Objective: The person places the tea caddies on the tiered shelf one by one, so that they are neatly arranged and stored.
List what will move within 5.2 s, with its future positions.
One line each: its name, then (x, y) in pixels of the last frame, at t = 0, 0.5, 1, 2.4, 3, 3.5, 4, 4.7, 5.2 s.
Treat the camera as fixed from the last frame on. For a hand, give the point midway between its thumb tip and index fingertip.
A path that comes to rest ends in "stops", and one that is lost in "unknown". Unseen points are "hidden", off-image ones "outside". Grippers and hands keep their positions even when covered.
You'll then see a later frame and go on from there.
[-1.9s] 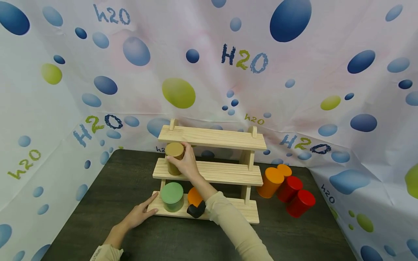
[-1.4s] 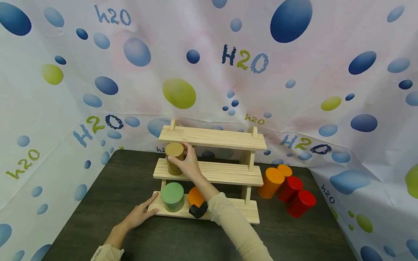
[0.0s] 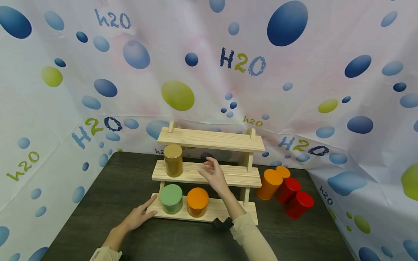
right hand: (202, 164) (211, 170) (222, 173) (260, 194) (294, 205) (306, 207) (308, 201) stops

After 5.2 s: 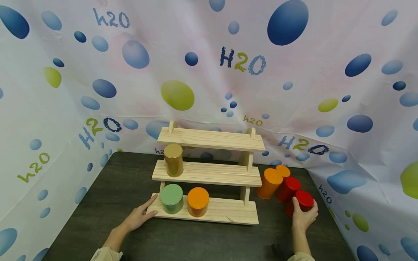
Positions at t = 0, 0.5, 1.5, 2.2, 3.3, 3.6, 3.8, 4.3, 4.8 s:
red cylindrical tea caddy: (300, 203) (302, 198) (289, 181) (268, 164) (226, 162) (220, 162) (217, 162) (207, 162) (200, 162)
right hand: (307, 199) (307, 194) (295, 174) (274, 158) (229, 155) (221, 155) (217, 155) (207, 154) (200, 155)

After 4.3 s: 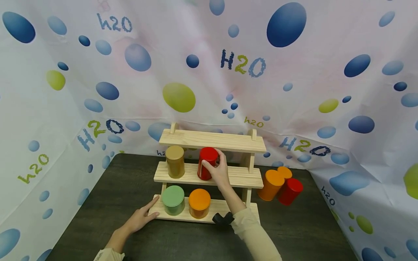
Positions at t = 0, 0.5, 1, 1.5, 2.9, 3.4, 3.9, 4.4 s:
red cylindrical tea caddy: (208, 163) (201, 164) (197, 163) stops
right hand: (208, 155) (201, 156) (197, 156) (198, 156) (246, 173) (265, 182) (282, 192) (297, 197)

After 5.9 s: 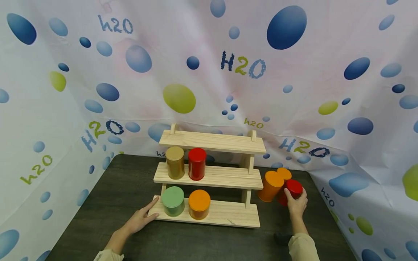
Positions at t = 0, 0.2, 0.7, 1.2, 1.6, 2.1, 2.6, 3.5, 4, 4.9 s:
red cylindrical tea caddy: (291, 191) (291, 192) (294, 194) (298, 194) (300, 192) (296, 188) (291, 183) (262, 177) (247, 172) (233, 169)
right hand: (296, 189) (295, 189) (298, 191) (304, 190) (305, 189) (301, 185) (295, 180) (268, 172) (251, 166) (236, 163)

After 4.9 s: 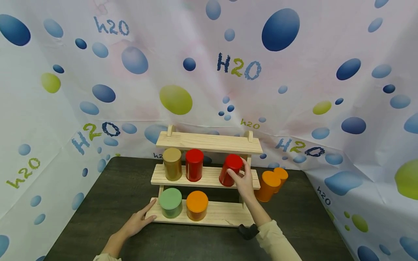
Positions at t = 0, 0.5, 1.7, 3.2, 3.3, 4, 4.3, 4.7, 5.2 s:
red cylindrical tea caddy: (231, 170) (225, 168) (218, 166) stops
right hand: (233, 164) (227, 162) (219, 161) (270, 173) (275, 174) (290, 179) (290, 178) (289, 176) (285, 176)

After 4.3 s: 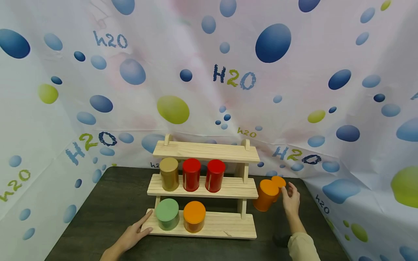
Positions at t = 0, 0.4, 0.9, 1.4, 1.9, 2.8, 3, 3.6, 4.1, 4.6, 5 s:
tall orange tea caddy: (278, 184) (278, 184) (278, 184) (280, 189) (282, 199) (283, 202) (283, 201) (283, 203) (287, 201) (286, 196) (280, 191)
right hand: (288, 185) (287, 184) (283, 183) (287, 187) (291, 195) (288, 196) (287, 196) (287, 197) (292, 194) (291, 187) (285, 183)

